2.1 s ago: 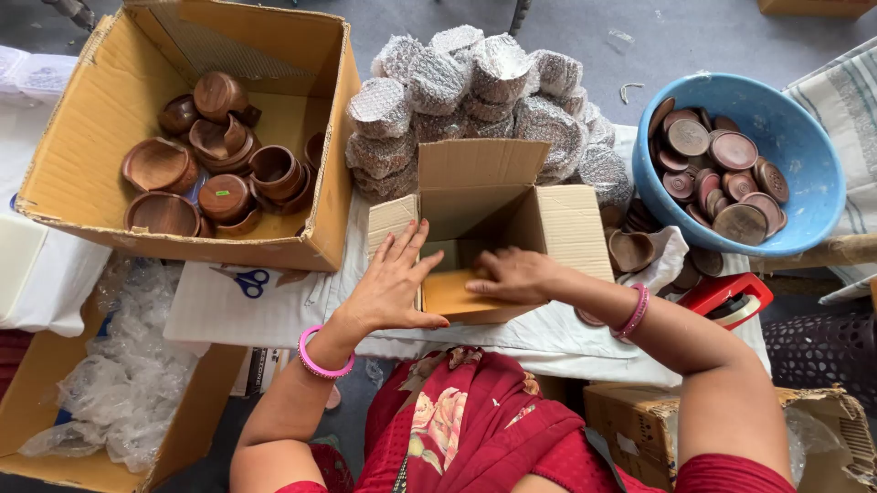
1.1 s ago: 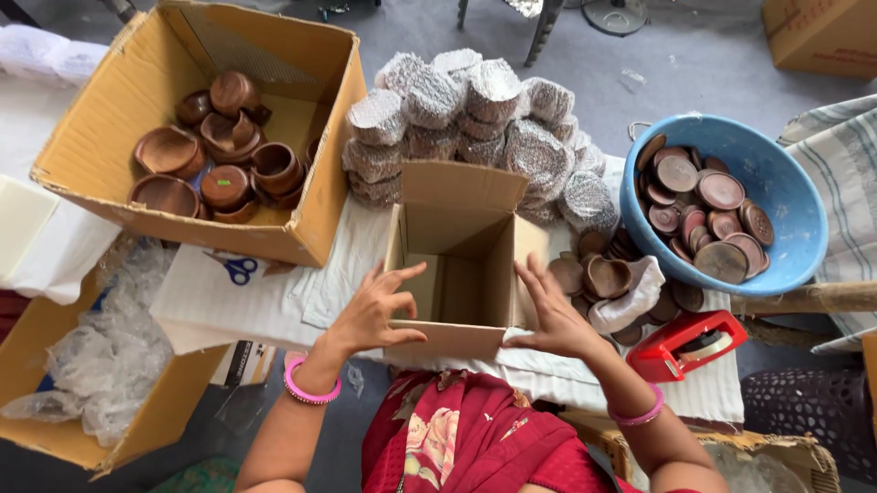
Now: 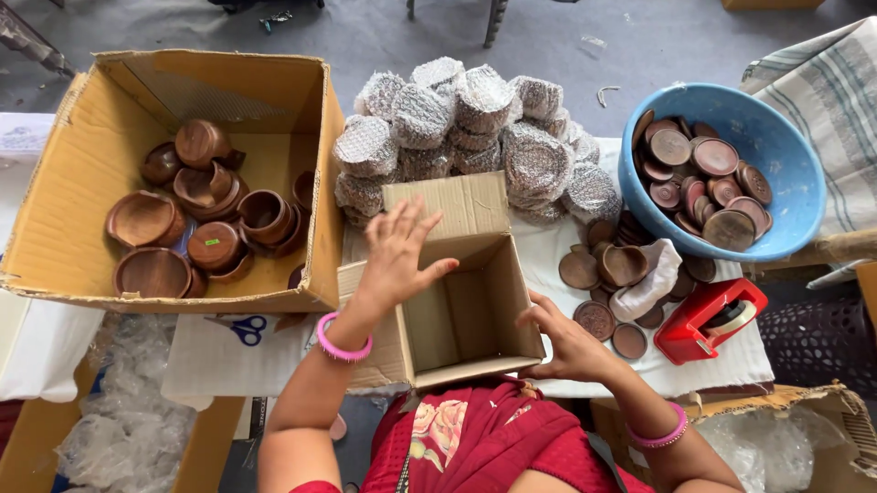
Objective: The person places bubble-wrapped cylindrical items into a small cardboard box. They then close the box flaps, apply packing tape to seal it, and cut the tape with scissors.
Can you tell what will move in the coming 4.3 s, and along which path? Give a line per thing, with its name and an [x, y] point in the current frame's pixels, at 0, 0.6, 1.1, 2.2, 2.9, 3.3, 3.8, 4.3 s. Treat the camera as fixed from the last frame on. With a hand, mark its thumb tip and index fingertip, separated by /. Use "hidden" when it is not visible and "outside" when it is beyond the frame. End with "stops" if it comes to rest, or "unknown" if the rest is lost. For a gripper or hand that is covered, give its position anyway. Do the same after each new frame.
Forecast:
small cardboard box: [459, 304] [467, 307] [468, 307] [479, 297] [474, 300] [469, 302] [475, 300] [477, 294]
bubble-wrapped cylindrical item: [484, 99] [484, 99] [471, 107] hidden [437, 304] [437, 304] [437, 304] hidden
bubble-wrapped cylindrical item: [589, 192] [589, 192] [589, 192] [589, 192] [589, 192] [578, 180] [468, 292] [447, 291]
left hand: [455, 264]/[436, 211] [441, 248]/[441, 240] [438, 249]/[443, 240] [442, 222]/[443, 219] [430, 229]/[432, 228] [425, 230]/[428, 231] [442, 219]/[444, 218] [446, 218]/[447, 215]
right hand: [526, 376]/[524, 331] [491, 147]/[447, 68] [493, 137]/[450, 81] [456, 315]/[450, 317] [582, 188]/[591, 139] [571, 211]/[588, 153] [514, 310]/[444, 279] [458, 278]/[447, 277]

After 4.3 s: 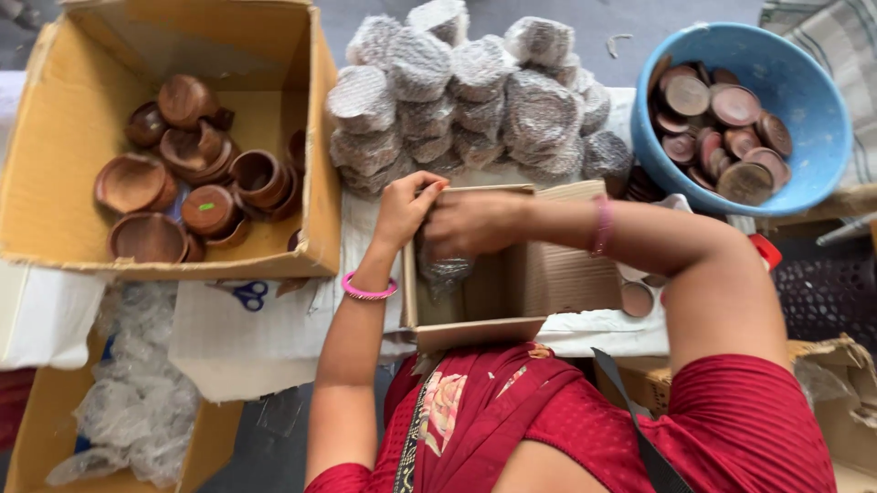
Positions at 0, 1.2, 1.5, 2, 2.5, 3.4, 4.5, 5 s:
small cardboard box: [476, 264] [472, 252] [475, 257] [472, 265] [470, 265] [465, 266] [456, 261] [456, 268]
bubble-wrapped cylindrical item: [445, 260] [429, 252] stops
bubble-wrapped cylindrical item: [606, 156] [613, 142] [607, 146] [473, 248] [485, 264] [472, 257] stops
bubble-wrapped cylindrical item: [482, 68] [482, 68] [482, 68] [482, 68] [482, 68] [482, 68] [455, 69] [441, 146]
left hand: [441, 185]/[442, 182] [433, 177]/[436, 177] [438, 179]/[441, 178] [439, 179]/[438, 180] [435, 181]/[434, 181] [428, 193]/[430, 192] [419, 182]/[419, 181] [420, 188]/[421, 187]
right hand: [456, 248]/[444, 247] [588, 171]/[613, 127] [576, 190]/[642, 108] [492, 278]/[479, 222] [486, 244]/[479, 237] [462, 100]/[461, 63] [451, 104]/[470, 33] [477, 183]/[449, 90]

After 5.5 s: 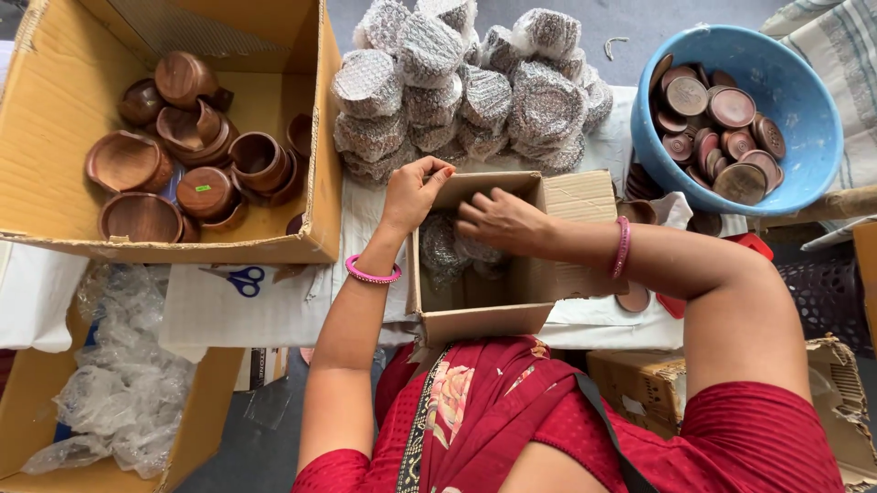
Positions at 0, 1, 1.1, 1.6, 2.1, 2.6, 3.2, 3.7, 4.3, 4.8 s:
small cardboard box: [482, 253] [467, 245] [467, 248] [469, 246] [488, 250] [496, 250] [496, 241] [495, 244] [482, 246] [485, 247]
bubble-wrapped cylindrical item: [481, 240] [488, 216] stops
bubble-wrapped cylindrical item: [547, 34] [530, 33] [530, 35] [541, 12] [490, 237] [452, 295] [445, 283] stops
bubble-wrapped cylindrical item: [430, 51] [430, 51] [430, 51] [430, 51] [430, 51] [430, 51] [430, 51] [430, 51] [423, 62] [474, 245]
right hand: [490, 235]/[468, 220] [519, 29]/[562, 12] [521, 31]/[560, 18] [536, 6]/outside [506, 236]/[508, 223] [465, 298]/[464, 280] [464, 290]/[440, 286] [479, 290]/[473, 283] [447, 62]/[389, 31] [515, 263]/[450, 213]

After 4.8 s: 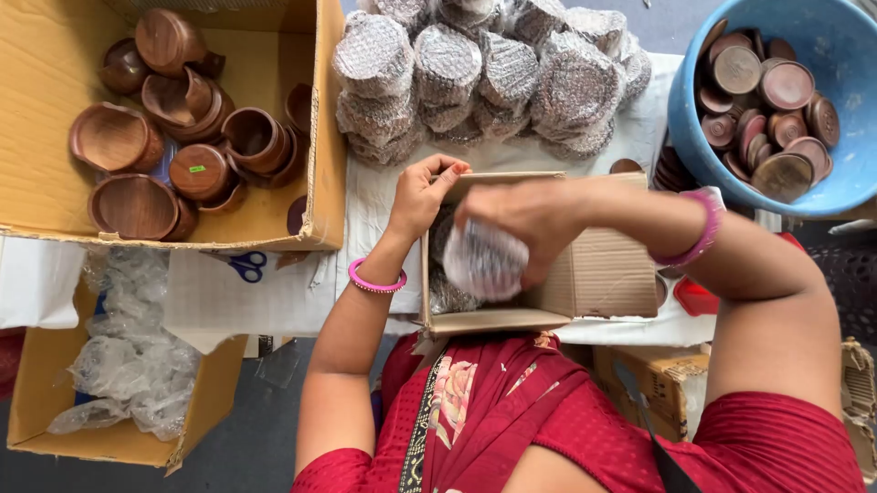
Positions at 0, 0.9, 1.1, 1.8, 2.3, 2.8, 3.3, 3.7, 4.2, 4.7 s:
small cardboard box: [496, 253] [488, 251] [479, 254] [485, 252] [488, 254] [481, 250] [481, 243] [480, 244] [489, 248] [494, 246]
bubble-wrapped cylindrical item: [485, 260] [459, 279] stops
bubble-wrapped cylindrical item: [374, 55] [345, 65] [341, 59] [414, 141] [450, 239] [461, 226] stops
bubble-wrapped cylindrical item: [507, 71] [507, 71] [507, 71] [507, 71] [507, 71] [507, 71] [493, 59] [494, 75] [520, 220] [529, 276]
left hand: [459, 168]/[464, 170] [452, 165]/[456, 167] [446, 168]/[448, 169] [444, 169]/[449, 162] [442, 159]/[456, 164] [446, 160]/[455, 164] [443, 157]/[451, 160] [442, 158]/[450, 161] [448, 158]/[457, 160] [455, 155]/[463, 158]
right hand: [528, 283]/[461, 226] [344, 101]/[339, 47] [344, 112]/[311, 3] [437, 193]/[385, 93] [469, 278]/[444, 219] [477, 135]/[490, 100] [486, 108]/[479, 5] [503, 108]/[478, 31] [545, 259]/[496, 198] [536, 294]/[541, 261]

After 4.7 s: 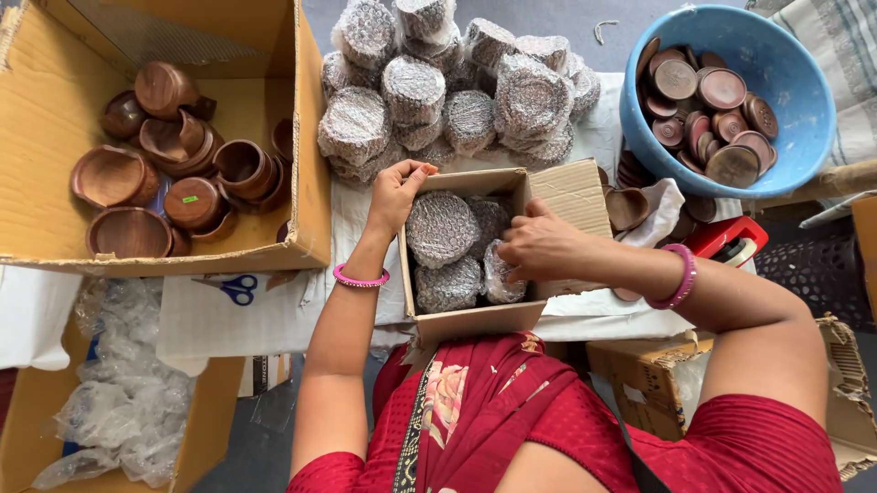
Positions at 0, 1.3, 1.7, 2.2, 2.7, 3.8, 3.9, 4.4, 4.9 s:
bubble-wrapped cylindrical item: [425, 14] [425, 14] [425, 14] [425, 14] [425, 14] [425, 14] [425, 14] [425, 14] [402, 7]
left hand: [426, 169]/[435, 172] [427, 166]/[435, 170] [426, 166]/[434, 169] [471, 242]/[464, 230] [440, 248]/[488, 209] [437, 247]/[476, 207] [437, 250]/[473, 207] [513, 294]/[540, 244] [503, 285]/[535, 242]
right hand: [514, 289]/[516, 258] [529, 292]/[469, 262] [499, 272]/[474, 274] [513, 283]/[473, 277] [513, 273]/[473, 267] [503, 291]/[487, 255] [490, 262]/[470, 220] [507, 60]/[518, 39] [394, 34]/outside

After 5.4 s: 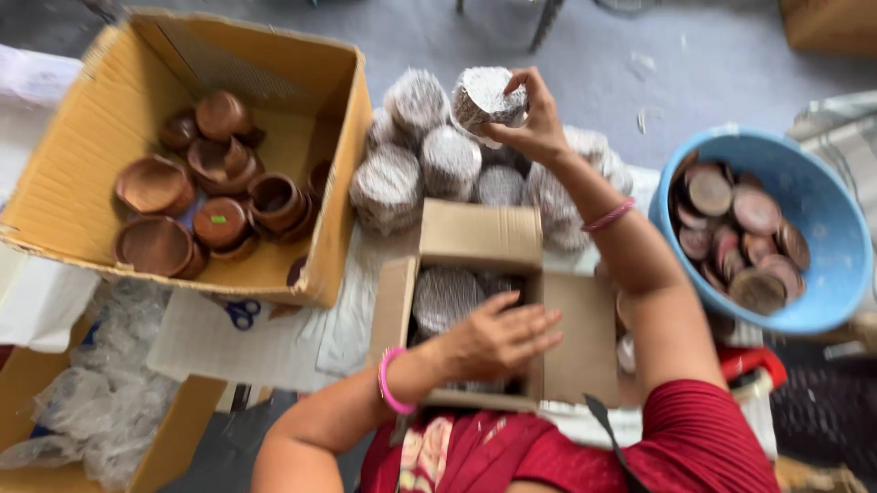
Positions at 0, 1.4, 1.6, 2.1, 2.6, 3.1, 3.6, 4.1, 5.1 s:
bubble-wrapped cylindrical item: [489, 100] [512, 309] [508, 300] [517, 298] stops
bubble-wrapped cylindrical item: [538, 131] [538, 131] [538, 131] [538, 131] [526, 125] [543, 101] [464, 396] [484, 379] [464, 384]
left hand: [532, 374]/[556, 333] [467, 347]/[508, 271] [482, 335]/[519, 271] [488, 345]/[518, 299] [482, 354]/[509, 284] [497, 329]/[505, 287] [457, 260]/[479, 250] [456, 329]/[494, 288] [462, 298]/[491, 281]
right hand: [487, 128]/[509, 92] [523, 337]/[516, 278] [518, 321]/[523, 281] [520, 118]/[530, 93] [519, 138]/[552, 97] [552, 118]/[580, 64] [496, 405]/[465, 347] [518, 392]/[492, 334] [492, 407]/[434, 362]

